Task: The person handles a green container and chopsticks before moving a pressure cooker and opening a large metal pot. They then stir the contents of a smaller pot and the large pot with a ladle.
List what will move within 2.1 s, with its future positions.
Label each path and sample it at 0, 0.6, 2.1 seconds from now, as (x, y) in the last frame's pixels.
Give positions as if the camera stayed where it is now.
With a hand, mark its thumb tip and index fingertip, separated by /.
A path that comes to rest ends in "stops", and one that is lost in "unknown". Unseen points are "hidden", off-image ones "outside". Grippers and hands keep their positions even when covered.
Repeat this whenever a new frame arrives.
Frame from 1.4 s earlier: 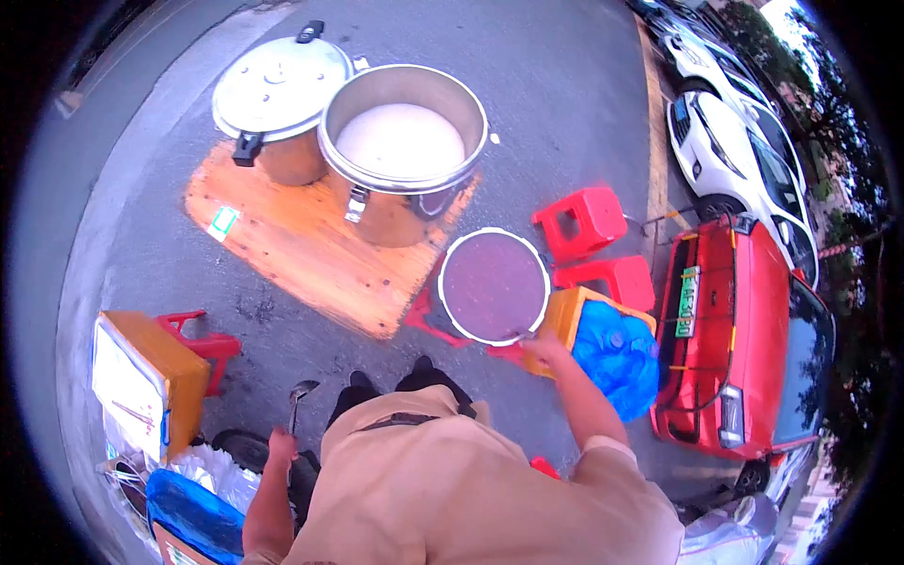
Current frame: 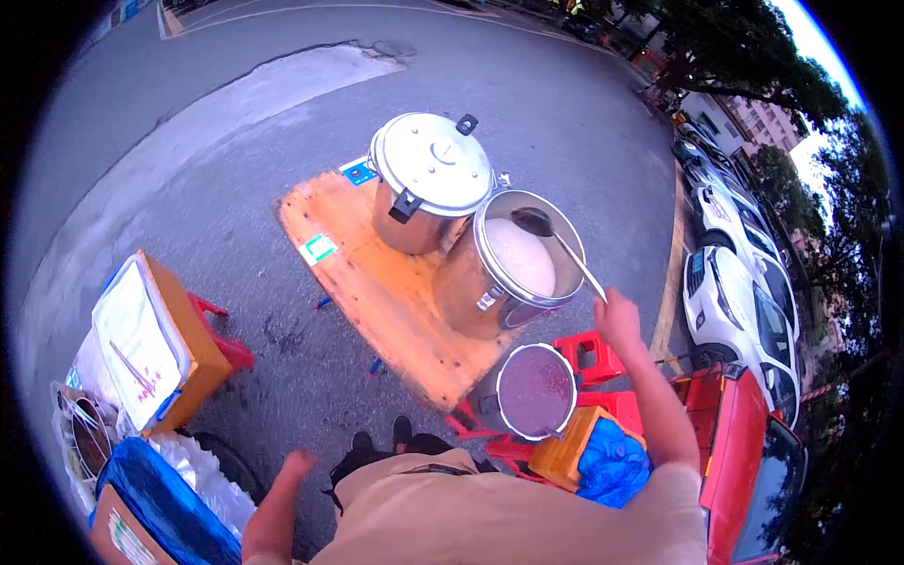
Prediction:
long-handled metal ladle: (562, 244) (536, 251) (539, 261)
left hand: (321, 459)/(314, 455) (331, 478)/(334, 481) (331, 461)/(334, 463)
right hand: (603, 297)/(610, 298) (559, 262)/(559, 261) (582, 278)/(587, 276)

